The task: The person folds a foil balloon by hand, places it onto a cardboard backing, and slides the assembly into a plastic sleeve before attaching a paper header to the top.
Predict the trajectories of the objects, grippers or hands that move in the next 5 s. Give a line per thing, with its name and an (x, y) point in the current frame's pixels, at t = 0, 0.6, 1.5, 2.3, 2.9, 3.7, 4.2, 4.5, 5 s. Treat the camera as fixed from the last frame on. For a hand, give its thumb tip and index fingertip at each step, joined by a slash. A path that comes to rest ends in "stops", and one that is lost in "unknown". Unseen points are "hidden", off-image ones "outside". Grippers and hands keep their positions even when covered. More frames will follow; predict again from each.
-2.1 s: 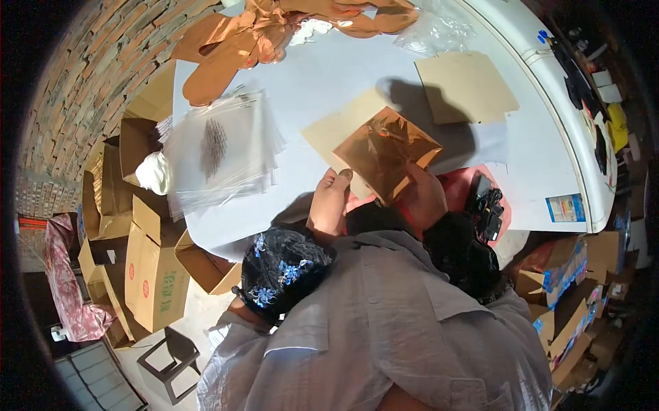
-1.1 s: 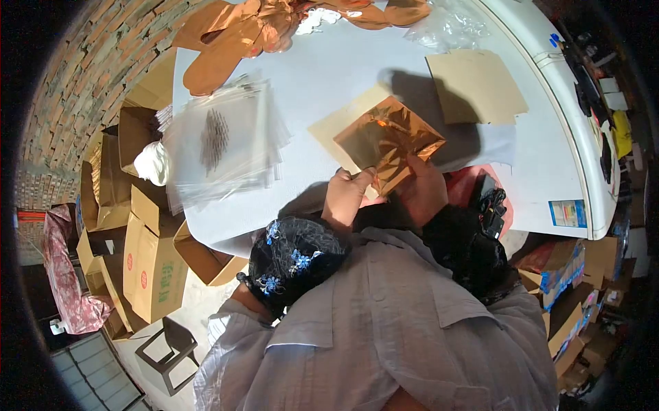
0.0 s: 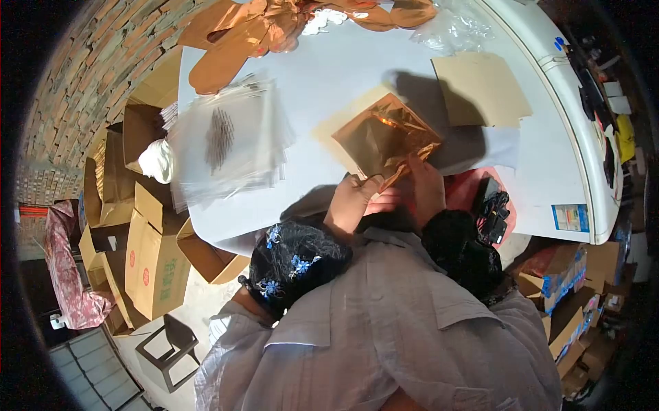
small white ribbon bundle: hidden hidden hidden hidden hidden hidden hidden (321, 18) (305, 44)
left hand: (378, 176)/(387, 181) (353, 180)/(354, 177) (367, 172)/(371, 177) (363, 174)/(364, 176) (371, 175)/(372, 179) (365, 177)/(344, 168) (312, 77)/(310, 76) (316, 31)/(316, 27) (295, 33)/(299, 35)
right hand: (412, 155)/(399, 165) (412, 156)/(400, 163) (412, 153)/(394, 159) (401, 157)/(394, 161) (402, 156)/(394, 162) (396, 163)/(391, 163) (405, 168)/(403, 163) (408, 168)/(405, 158) (412, 163)/(405, 158)

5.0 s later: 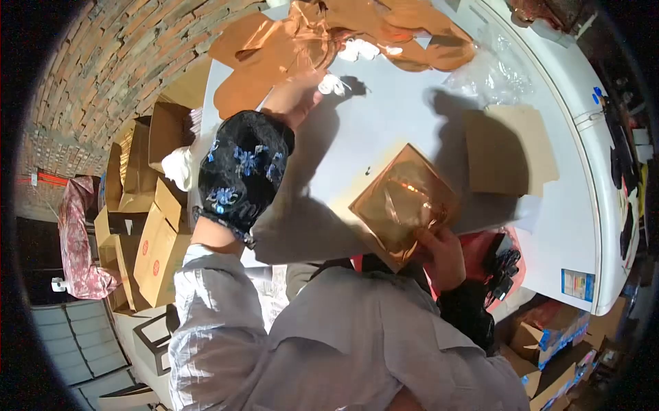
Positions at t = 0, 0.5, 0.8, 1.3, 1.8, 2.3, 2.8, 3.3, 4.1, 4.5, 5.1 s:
folded copper foil balloon: (404, 204) (406, 202) (406, 207) (409, 210) (409, 215) (413, 212) (411, 210) (406, 213) (459, 258) (466, 260) (431, 272)
beige cardboard backing: (394, 201) (397, 201) (395, 205) (401, 210) (402, 212) (404, 212) (405, 211) (396, 214) (445, 255) (450, 257) (418, 268)
small white ribbon bundle: (329, 85) (343, 54) (349, 163) (363, 177) (376, 191) (388, 205) hidden hidden hidden hidden hidden
clear plastic sleeve with printed warning: hidden hidden hidden hidden hidden hidden (234, 179) (246, 178) (345, 211) (378, 204) (383, 204)
left hand: (319, 73)/(324, 74) (336, 52)/(325, 31) (349, 159)/(350, 147) (381, 182)/(384, 178) (363, 200)/(380, 180) (390, 187)/(383, 180) (377, 190)/(375, 168) (260, 182)/(253, 174) (336, 221)/(342, 209) (389, 224)/(381, 206) (381, 224)/(374, 215)
right hand: (421, 230)/(417, 221) (418, 231)/(418, 221) (422, 236)/(419, 226) (422, 238)/(419, 224) (418, 241)/(419, 223) (418, 242)/(421, 224) (417, 241)/(420, 222) (417, 243)/(420, 223) (465, 289)/(468, 272) (468, 290)/(470, 278) (441, 301)/(443, 282)

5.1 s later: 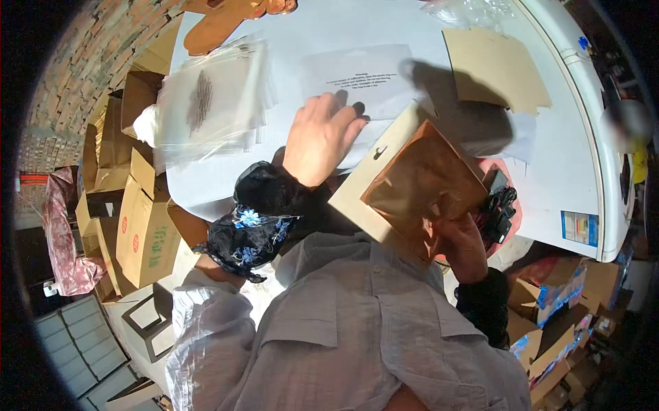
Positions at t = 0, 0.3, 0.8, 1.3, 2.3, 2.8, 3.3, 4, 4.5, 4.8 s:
folded copper foil balloon: (424, 189) (402, 200) (415, 172) (422, 154) (410, 149) (418, 146) (418, 147) (409, 152) (410, 159) (414, 155)
beige cardboard backing: (409, 185) (390, 196) (404, 169) (412, 153) (401, 148) (407, 145) (408, 147) (399, 150) (401, 157) (403, 153)
clear plastic sleeve with printed warning: (359, 90) (360, 92) (365, 91) (356, 88) (355, 81) (358, 80) (355, 85) (347, 82) stops
left hand: (360, 127)/(351, 117) (359, 122)/(353, 115) (359, 129)/(367, 117) (341, 138)/(341, 124) (333, 148)/(331, 129) (328, 142)/(334, 127) (319, 152)/(328, 137) (311, 149)/(316, 132) (313, 148)/(320, 131) (313, 151)/(321, 134)
right hand: (441, 223)/(440, 202) (420, 233)/(419, 209) (435, 203)/(430, 182) (442, 183)/(435, 166) (428, 176)/(424, 160) (434, 176)/(429, 161) (436, 177)/(430, 162) (421, 182)/(419, 168) (422, 190)/(417, 177) (424, 186)/(420, 171)

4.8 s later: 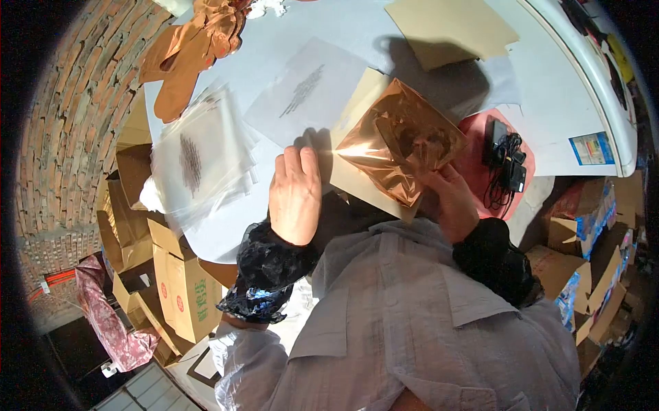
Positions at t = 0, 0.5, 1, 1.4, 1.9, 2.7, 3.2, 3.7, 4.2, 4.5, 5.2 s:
folded copper foil balloon: (401, 142) (393, 135) (382, 138) (372, 127) (370, 128) (383, 136) (384, 143) (384, 141) (384, 142) (384, 142) (375, 135)
beige cardboard backing: (390, 144) (381, 140) (374, 138) (362, 128) (362, 131) (373, 138) (374, 146) (373, 143) (374, 143) (374, 143) (365, 136)
clear plastic sleeve with printed warning: (311, 100) (303, 103) (305, 103) (296, 106) (301, 110) (306, 114) (304, 116) (298, 120) (299, 118) stops
left hand: (305, 174)/(306, 156) (302, 174)/(300, 157) (318, 161)/(310, 149) (319, 164)/(313, 150) (344, 93)/(339, 64) (370, 113)/(359, 75) (368, 117)/(358, 77) (346, 141)/(337, 115) (329, 135)/(323, 117) (327, 131)/(324, 111) (333, 111)/(319, 98)
right hand: (420, 169)/(414, 155) (413, 165)/(409, 151) (400, 161)/(394, 156) (391, 148)/(386, 143) (383, 150)/(379, 137) (396, 155)/(393, 145) (403, 168)/(396, 156) (401, 163)/(394, 157) (401, 168)/(397, 152) (401, 164)/(395, 156) (389, 156)/(386, 152)

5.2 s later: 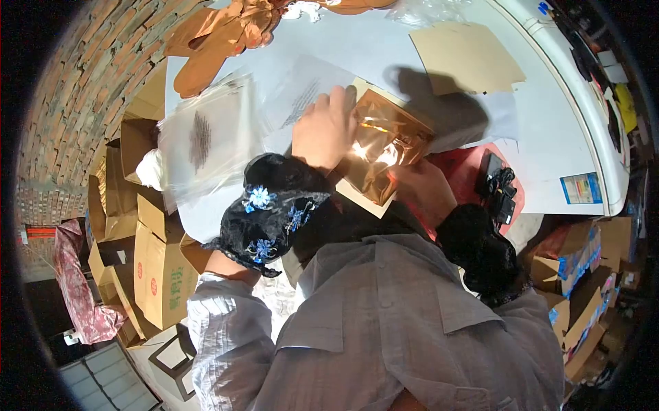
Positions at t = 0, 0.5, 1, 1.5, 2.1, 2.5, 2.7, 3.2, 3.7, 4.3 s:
folded copper foil balloon: (383, 145) (386, 145) (382, 140) (384, 134) (386, 130) (384, 120) (377, 117) (370, 132) (364, 143) (360, 132)
beige cardboard backing: (374, 145) (376, 145) (371, 140) (377, 132) (381, 128) (376, 119) (370, 116) (364, 131) (360, 140) (356, 127)
clear plastic sleeve with printed warning: (316, 112) (320, 110) (323, 106) (345, 96) (348, 95) (368, 104) (362, 102) (359, 120) (354, 134) (349, 122)
left hand: (349, 116)/(340, 102) (359, 100)/(357, 92) (370, 102)/(368, 94) (334, 143)/(320, 125) (323, 109)/(332, 115) (341, 125)/(350, 127) (349, 134)/(353, 131) (348, 162)/(344, 148) (351, 189)/(360, 192) (347, 177)/(356, 173)
right hand: (393, 165)/(389, 163) (394, 165)/(392, 163) (389, 160)/(387, 155) (395, 162)/(394, 154) (403, 156)/(401, 151) (395, 147)/(392, 144) (390, 144)/(387, 141) (382, 158)/(378, 157) (375, 169)/(371, 166) (412, 150)/(428, 139)

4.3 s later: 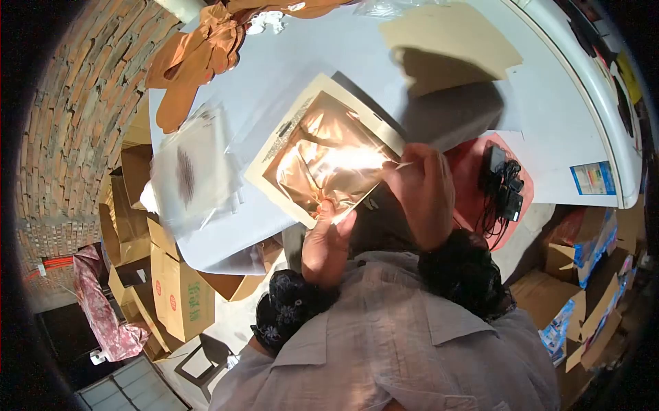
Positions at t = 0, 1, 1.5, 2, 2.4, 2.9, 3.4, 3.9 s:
folded copper foil balloon: (329, 156) (325, 164) (325, 162) (322, 163) (318, 165) (322, 160) stops
beige cardboard backing: (324, 151) (322, 160) (323, 160) (321, 161) (317, 163) (322, 161) stops
left hand: (322, 204)/(334, 196) (326, 204)/(335, 198) (324, 201)/(331, 196) (321, 202)/(332, 195) (321, 200)/(326, 196) (316, 196)/(329, 196) (314, 198)/(330, 199) (312, 238)/(315, 259)
right hand: (388, 170)/(404, 155) (362, 164)/(371, 145) (371, 163)/(370, 147) (370, 144)/(374, 139) (362, 146)/(354, 127) (387, 156)/(387, 138) (384, 186)/(374, 138) (376, 176)/(365, 130)

